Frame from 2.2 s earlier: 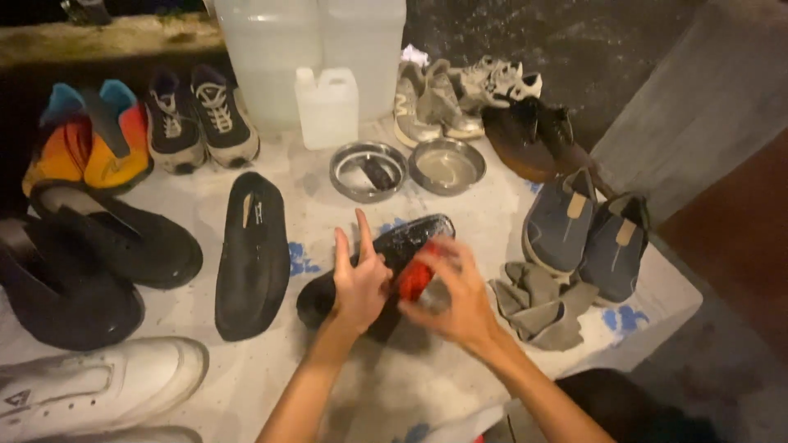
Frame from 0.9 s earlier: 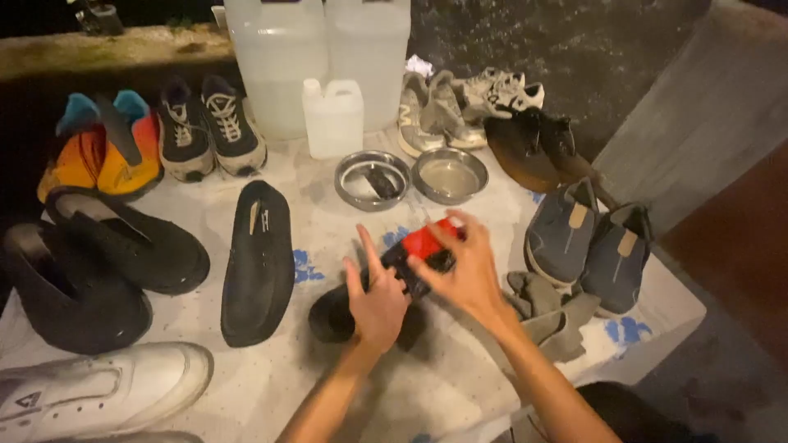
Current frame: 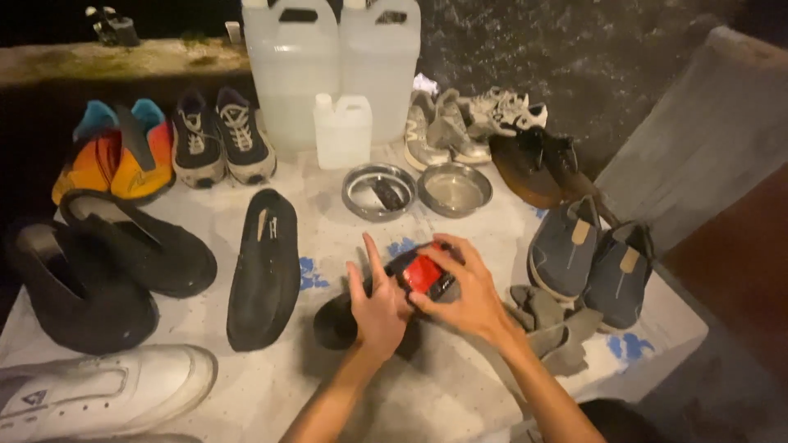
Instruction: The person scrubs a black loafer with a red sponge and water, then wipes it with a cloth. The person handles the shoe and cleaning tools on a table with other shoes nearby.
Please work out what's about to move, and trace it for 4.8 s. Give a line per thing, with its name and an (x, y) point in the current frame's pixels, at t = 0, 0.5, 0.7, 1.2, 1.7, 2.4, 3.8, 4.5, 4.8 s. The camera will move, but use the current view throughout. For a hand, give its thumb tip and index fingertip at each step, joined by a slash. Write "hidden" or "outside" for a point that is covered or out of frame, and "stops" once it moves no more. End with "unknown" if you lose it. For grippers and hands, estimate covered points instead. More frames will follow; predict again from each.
black loafer: (384, 293) (388, 288) (388, 286) (392, 282) (392, 290) (374, 281) stops
red scrubbing sponge: (426, 271) (476, 249) (493, 199) (457, 164) (455, 202) (427, 262) (427, 265) (460, 236) (457, 238)
left hand: (345, 268)/(369, 239) (362, 253)/(376, 230) (378, 241)/(380, 224) (378, 240)/(374, 232) (385, 237)/(380, 232) (356, 238)/(362, 220) (343, 232)/(360, 216) (370, 238)/(377, 215) (374, 242)/(377, 218)
right hand: (412, 293)/(422, 246) (459, 268)/(476, 226) (475, 209)/(487, 182) (446, 172)/(455, 154) (441, 213)/(451, 185) (413, 287)/(420, 240) (417, 286)/(419, 245) (439, 266)/(447, 229) (443, 263)/(451, 225)

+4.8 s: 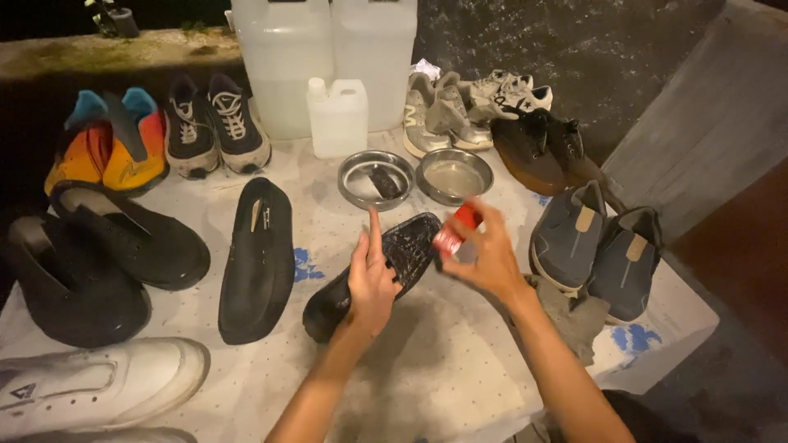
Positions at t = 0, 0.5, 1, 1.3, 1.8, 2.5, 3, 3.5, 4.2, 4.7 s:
black loafer: (373, 274) (374, 277) (373, 275) (373, 273) (378, 273) (376, 279) (381, 272) (395, 270) (401, 273) (402, 274)
red scrubbing sponge: (457, 229) (461, 225) (459, 209) (454, 204) (431, 219) (435, 223) (430, 227) (421, 237) (457, 236) (430, 240)
left hand: (367, 232)/(371, 208) (375, 236)/(377, 209) (377, 237)/(378, 209) (380, 237)/(382, 209) (374, 240)/(375, 211) (379, 243)/(376, 211) (368, 251)/(365, 239) (356, 262)/(377, 239) (357, 268)/(381, 240) (362, 267)/(385, 237)
right hand: (442, 255)/(450, 215) (445, 249)/(453, 208) (441, 230)/(450, 199) (432, 222)/(443, 195) (408, 238)/(423, 203) (408, 243)/(422, 213) (408, 245)/(421, 213) (401, 259)/(415, 222) (424, 251)/(446, 221) (410, 258)/(431, 224)

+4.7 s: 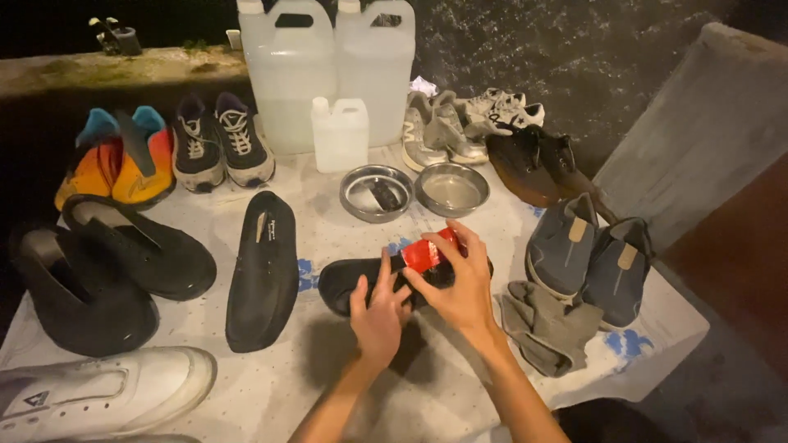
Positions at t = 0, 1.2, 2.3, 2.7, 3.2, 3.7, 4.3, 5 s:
red scrubbing sponge: (431, 250) (432, 266) (441, 277) (436, 271) (450, 267) (444, 272) (457, 269) (479, 258)
left hand: (366, 276)/(387, 248) (361, 274)/(392, 248) (349, 271)/(376, 244) (344, 266)/(370, 240) (345, 263)/(371, 237) (340, 263)/(370, 235) (340, 251)/(367, 231) (346, 253)/(370, 231)
right hand: (412, 268)/(432, 234) (413, 287)/(425, 251) (417, 295)/(439, 260) (414, 297)/(432, 258) (422, 290)/(444, 253) (415, 298)/(436, 260) (425, 294)/(449, 259) (451, 279)/(470, 244)

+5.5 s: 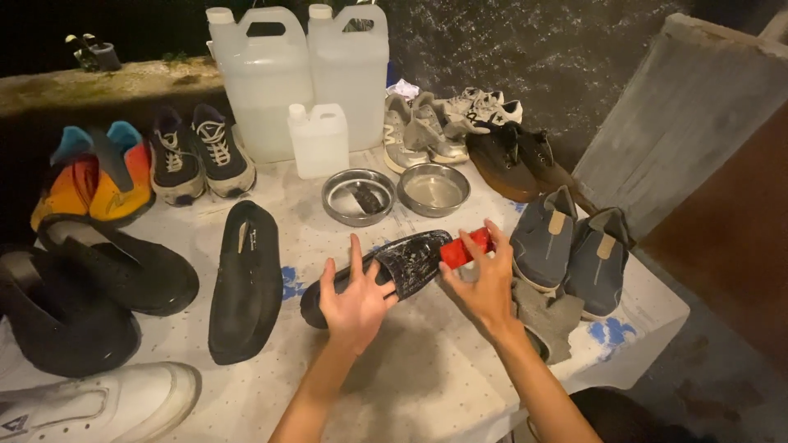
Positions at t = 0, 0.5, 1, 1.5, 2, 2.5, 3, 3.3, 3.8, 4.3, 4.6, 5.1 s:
red scrubbing sponge: (467, 249) (450, 235) (434, 232) (426, 241) (448, 231) (440, 235) (458, 228) (461, 230) (443, 232) (459, 233) (467, 236) (462, 239)
left hand: (328, 258)/(351, 233) (339, 262)/(357, 234) (340, 264)/(362, 232) (349, 264)/(360, 231) (350, 266)/(363, 233) (348, 268)/(363, 233) (353, 270)/(368, 235) (349, 269)/(369, 235) (353, 270)/(370, 235) (345, 268)/(366, 233) stops
right hand: (436, 270)/(452, 236) (423, 255)/(439, 224) (412, 252)/(428, 223) (416, 258)/(426, 224) (423, 250)/(440, 224) (424, 253)/(443, 218) (428, 244)/(446, 220) (429, 241)/(452, 216) (421, 246)/(441, 221) (430, 248)/(450, 218) (438, 256)/(458, 221) (442, 265)/(452, 229)

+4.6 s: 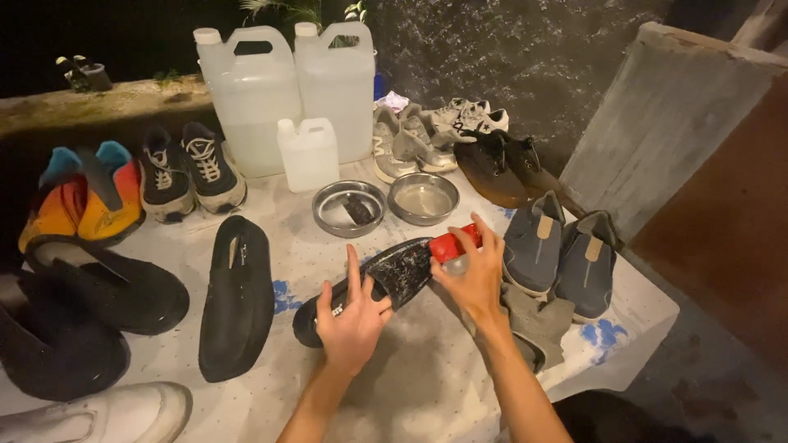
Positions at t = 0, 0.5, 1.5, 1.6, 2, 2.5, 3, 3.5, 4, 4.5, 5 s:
red scrubbing sponge: (456, 242) (451, 246) (437, 237) (450, 234) (408, 247) (401, 253) (418, 241) (424, 246) (444, 240) (437, 262) (419, 272)
left hand: (332, 278)/(353, 241) (329, 276)/(352, 240) (334, 277)/(357, 242) (335, 278)/(358, 243) (340, 290)/(354, 252) (343, 288)/(358, 252) (342, 287)/(350, 251) (340, 287)/(349, 252) (335, 285)/(344, 253) (322, 272)/(340, 247) (315, 248)/(336, 239)
right hand: (428, 264)/(446, 228) (433, 272)/(441, 236) (417, 248)/(439, 220) (417, 244)/(444, 215) (393, 264)/(404, 231) (390, 268)/(396, 242) (397, 265)/(407, 240) (405, 264)/(418, 232) (426, 256)/(441, 224) (422, 289)/(430, 251) (402, 294)/(416, 258)

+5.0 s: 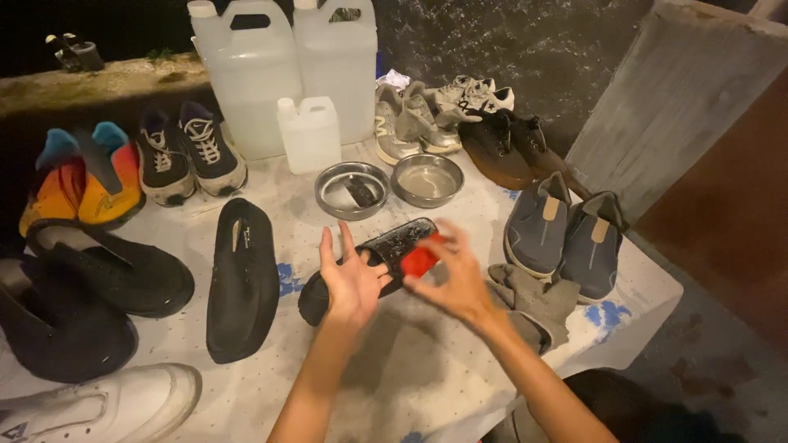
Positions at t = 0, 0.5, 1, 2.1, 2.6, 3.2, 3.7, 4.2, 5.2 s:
red scrubbing sponge: (424, 256) (431, 245) (410, 260) (439, 220) (430, 212) (426, 236) (443, 237) (452, 235) (433, 242)
left hand: (319, 231)/(339, 223) (315, 223)/(341, 223) (313, 219)/(341, 218) (323, 225)/(347, 221) (336, 238)/(354, 223) (352, 255)/(362, 229) (348, 253)/(363, 224) (350, 253)/(363, 224) (397, 271)/(367, 224)
right hand: (407, 278)/(421, 241) (405, 273)/(423, 239) (394, 285)/(409, 245) (429, 244)/(432, 207) (413, 238)/(418, 202) (415, 256)/(427, 217) (426, 259)/(439, 220) (429, 261)/(446, 225) (418, 264)/(434, 226)

